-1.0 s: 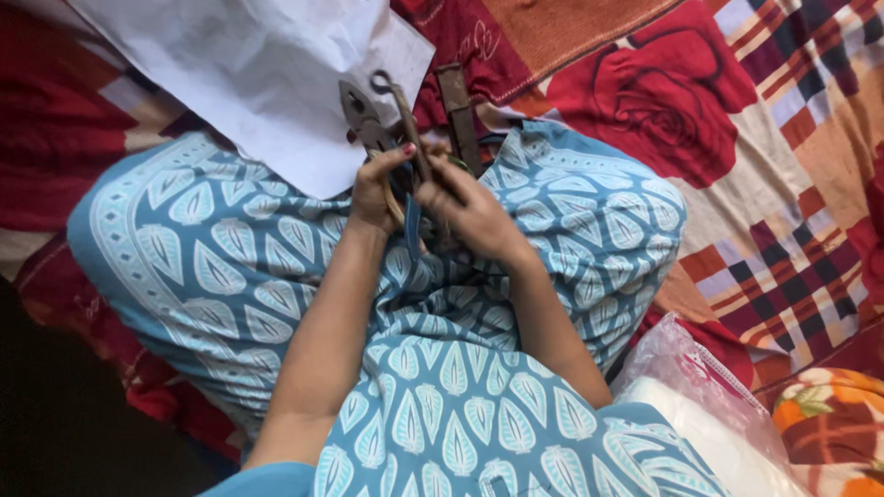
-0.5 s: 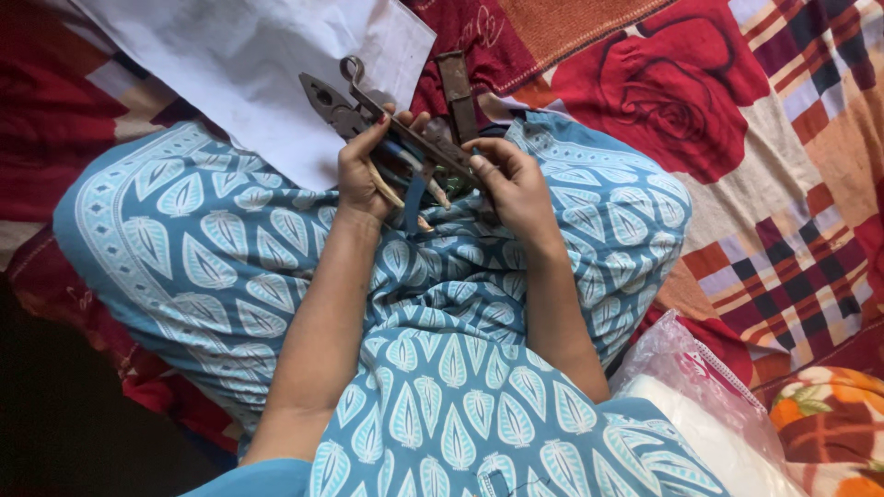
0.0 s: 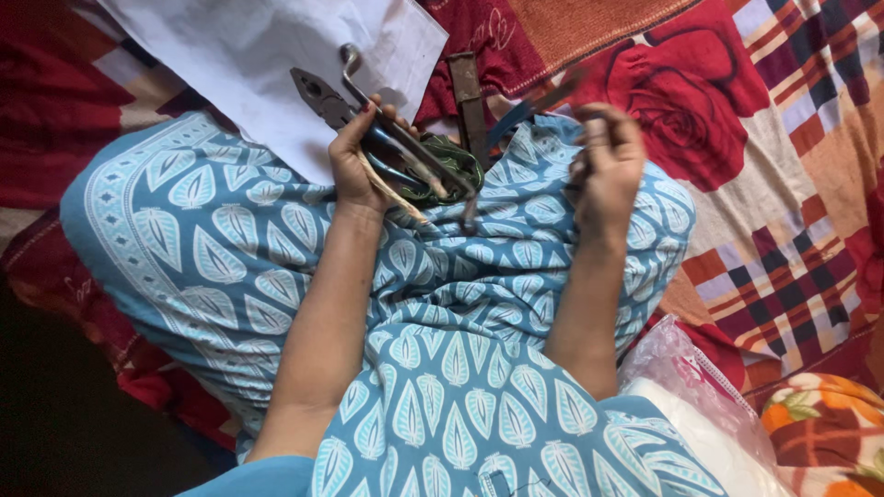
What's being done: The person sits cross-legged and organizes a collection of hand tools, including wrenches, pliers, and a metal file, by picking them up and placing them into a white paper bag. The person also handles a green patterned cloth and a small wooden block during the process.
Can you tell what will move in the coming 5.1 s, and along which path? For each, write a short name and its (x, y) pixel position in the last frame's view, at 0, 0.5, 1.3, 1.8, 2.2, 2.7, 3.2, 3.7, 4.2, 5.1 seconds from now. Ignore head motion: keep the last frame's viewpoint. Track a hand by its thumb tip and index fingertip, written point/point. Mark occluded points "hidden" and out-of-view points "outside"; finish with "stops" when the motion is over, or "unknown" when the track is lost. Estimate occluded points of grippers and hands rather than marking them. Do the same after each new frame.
white bag with cut-out handles: (290, 66) (290, 66) (290, 66) (281, 63) (290, 60) outside outside outside (256, 20) outside
bunch of pliers with cream and blue handles: (359, 135) (386, 134) (401, 129) (463, 114) (439, 126) (267, 61) hidden hidden hidden hidden
rusty blue-handled pincers: (539, 101) (538, 34) stops
long metal ring wrench: (410, 138) (426, 147) (509, 85) stops
flat rusty metal file: (470, 105) (470, 105) (470, 105) (470, 105) (470, 105) (470, 105) (470, 105) (459, 97) (491, 76) hidden
left hand: (370, 108)/(379, 101) (406, 121)/(418, 116) (407, 115)/(424, 117) (357, 147)/(358, 130) (272, 53)/(272, 49) (217, 74)/(210, 10) (236, 46)/outside (251, 55)/(266, 23) (293, 90)/(310, 56) (235, 39)/outside
right hand: (593, 125)/(590, 114) (450, 152)/(459, 111) (426, 184)/(447, 117) (465, 168)/(457, 132) (456, 186)/(441, 127) (263, 90)/(258, 34) (299, 102)/(301, 93) (449, 137)/(481, 116) (475, 99)/(482, 93) (286, 41)/(286, 29)

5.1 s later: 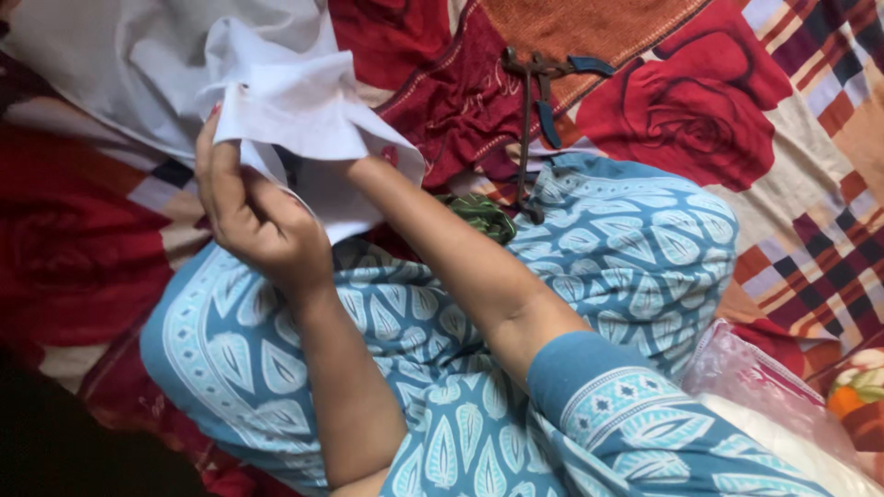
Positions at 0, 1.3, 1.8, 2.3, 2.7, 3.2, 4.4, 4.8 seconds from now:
white bag with cut-out handles: (228, 90) (272, 127) (270, 128) (262, 131) (221, 124) (181, 101) (255, 124) (361, 178)
rusty blue-handled pincers: (551, 73) (587, 91) (508, 140) (528, 173) (358, 153) (334, 148) hidden hidden
long metal ring wrench: (525, 135) (525, 135) (525, 135) (539, 153) (480, 161) (419, 171) hidden hidden
left hand: (257, 175)/(240, 119) (315, 186)/(321, 135) (320, 189)/(332, 139) (315, 183)/(311, 124) (331, 216)/(327, 139) (272, 195)/(269, 137) (309, 205)/(301, 127) (334, 263)/(380, 187)
right hand: (288, 122)/(285, 109) (581, 104)/(586, 101) (504, 151)/(526, 143) (547, 182)/(536, 174) (342, 157)/(338, 151) (380, 143)/(369, 138) (379, 101)/(365, 57) (496, 138)/(481, 130)

